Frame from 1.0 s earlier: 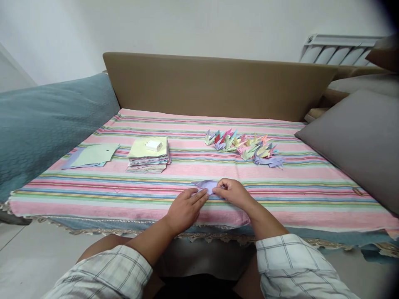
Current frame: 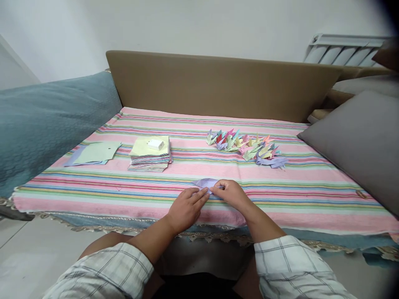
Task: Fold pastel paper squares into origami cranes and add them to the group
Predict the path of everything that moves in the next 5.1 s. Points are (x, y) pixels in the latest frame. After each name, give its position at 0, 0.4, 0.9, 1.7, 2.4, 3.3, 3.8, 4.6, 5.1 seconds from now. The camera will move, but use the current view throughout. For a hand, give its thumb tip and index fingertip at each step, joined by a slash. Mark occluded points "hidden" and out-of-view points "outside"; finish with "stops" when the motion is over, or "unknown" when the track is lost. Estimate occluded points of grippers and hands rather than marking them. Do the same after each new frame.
left hand: (198, 207)/(210, 194) (196, 206)/(207, 192) (195, 206)/(207, 193) (198, 207)/(211, 194) (200, 207)/(211, 194) (202, 206)/(213, 195) (203, 205)/(213, 194) (197, 208)/(203, 196) (189, 197)/(185, 198)
right hand: (211, 188)/(214, 192) (210, 189)/(214, 193) (212, 190)/(215, 192) (213, 191)/(215, 190) (219, 190)/(221, 187) (221, 189)/(223, 187) (229, 186)/(227, 184) (216, 198)/(211, 194) (214, 196)/(209, 187)

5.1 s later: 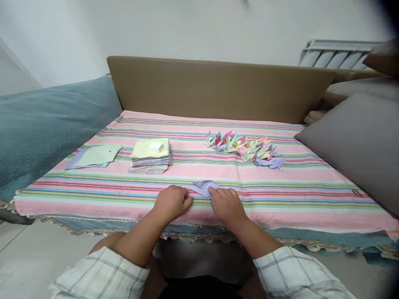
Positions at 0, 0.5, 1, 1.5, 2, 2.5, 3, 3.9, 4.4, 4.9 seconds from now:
lavender folded origami paper: (203, 189) (205, 190) (205, 191) (205, 190) (208, 187) (209, 187) (209, 188) (208, 191) (212, 190) (212, 190)
left hand: (190, 198)/(186, 200) (203, 183)/(203, 182) (200, 184)/(200, 185) (200, 184)/(200, 185) (205, 182)/(205, 184) (204, 181)/(202, 182) (203, 181)/(202, 183) (201, 188)/(208, 185) (213, 201)/(216, 189) (209, 205)/(212, 193)
right hand: (214, 197)/(209, 188) (210, 193)/(207, 183) (211, 194)/(207, 187) (210, 194)/(208, 186) (211, 196)/(208, 187) (211, 198)/(207, 190) (211, 197)/(207, 189) (218, 188)/(216, 186) stops

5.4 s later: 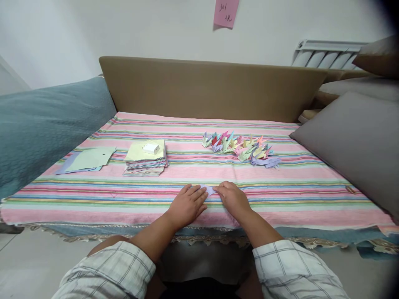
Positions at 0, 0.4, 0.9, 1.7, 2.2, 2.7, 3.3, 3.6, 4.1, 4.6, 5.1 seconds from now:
lavender folded origami paper: (209, 191) (209, 191) (202, 194) (198, 193) (197, 193) (196, 193) (203, 191) (204, 193) (205, 192) (207, 190) (203, 193)
left hand: (206, 207)/(209, 195) (207, 207)/(210, 194) (199, 196)/(202, 186) (191, 191)/(195, 191) (188, 192)/(190, 192) (180, 188)/(183, 190) (205, 217)/(205, 194) (205, 217)/(205, 195) (204, 215)/(204, 195) (206, 216)/(204, 195) (203, 212)/(202, 186)
right hand: (218, 191)/(213, 189) (229, 192)/(222, 186) (211, 196)/(202, 188) (205, 189)/(200, 185) (205, 189)/(201, 185) (206, 189)/(201, 186) (206, 189)/(201, 182) (209, 191)/(203, 185) (204, 207)/(206, 188) (214, 200)/(224, 182) (200, 207)/(204, 182)

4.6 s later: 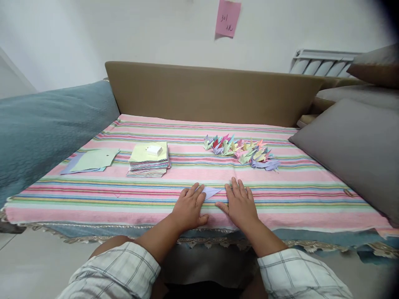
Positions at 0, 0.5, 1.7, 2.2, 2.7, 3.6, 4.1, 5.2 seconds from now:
lavender folded origami paper: (209, 192) (205, 195) (204, 191) (199, 195) (196, 194) (203, 193) (203, 191) (202, 189)
left hand: (208, 217)/(206, 196) (204, 213)/(203, 187) (194, 222)/(198, 196) (196, 221)/(198, 196) (193, 221)/(199, 196) (201, 207)/(202, 198) (202, 197)/(199, 197) (202, 196)/(198, 198)
right hand: (216, 201)/(225, 184) (201, 208)/(205, 184) (210, 211)/(211, 190) (194, 210)/(195, 185) (192, 215)/(194, 189) (207, 202)/(205, 190) (208, 196)/(207, 198) (205, 195)/(206, 198)

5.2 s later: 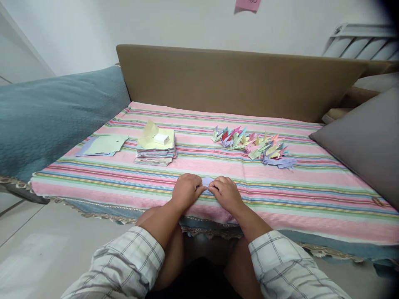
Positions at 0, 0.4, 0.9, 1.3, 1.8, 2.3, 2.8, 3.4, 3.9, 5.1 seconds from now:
left hand: (207, 187)/(202, 189) (206, 186)/(201, 190) (205, 187)/(200, 188) (202, 186)/(208, 187) (198, 188)/(202, 188) (206, 198)/(212, 189) (204, 198)/(209, 192) (200, 192)/(205, 188) (201, 189)/(201, 190) (198, 186)/(197, 183)
right hand: (209, 187)/(210, 190) (211, 185)/(213, 189) (211, 185)/(214, 186) (217, 186)/(215, 184) (220, 186)/(212, 183) (220, 186)/(212, 183) (218, 190)/(210, 187) (208, 192)/(206, 192) (207, 189)/(207, 191) (209, 187)/(209, 185)

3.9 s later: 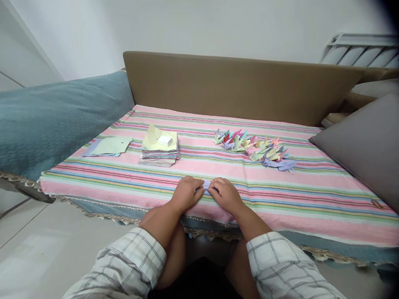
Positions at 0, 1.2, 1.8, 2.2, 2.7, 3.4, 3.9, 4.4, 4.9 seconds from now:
left hand: (203, 189)/(204, 191) (200, 187)/(200, 184) (198, 186)/(205, 182) (200, 187)/(205, 182) (203, 188)/(205, 182) (196, 191)/(204, 181) (204, 188)/(203, 189) (203, 188)/(202, 185) (201, 187)/(205, 179)
right hand: (209, 189)/(209, 191) (211, 187)/(211, 186) (215, 188)/(205, 188) (213, 190)/(202, 190) (220, 189)/(214, 190) (207, 198)/(203, 187) (209, 196)/(207, 187) (210, 190)/(209, 187) (212, 184)/(213, 185)

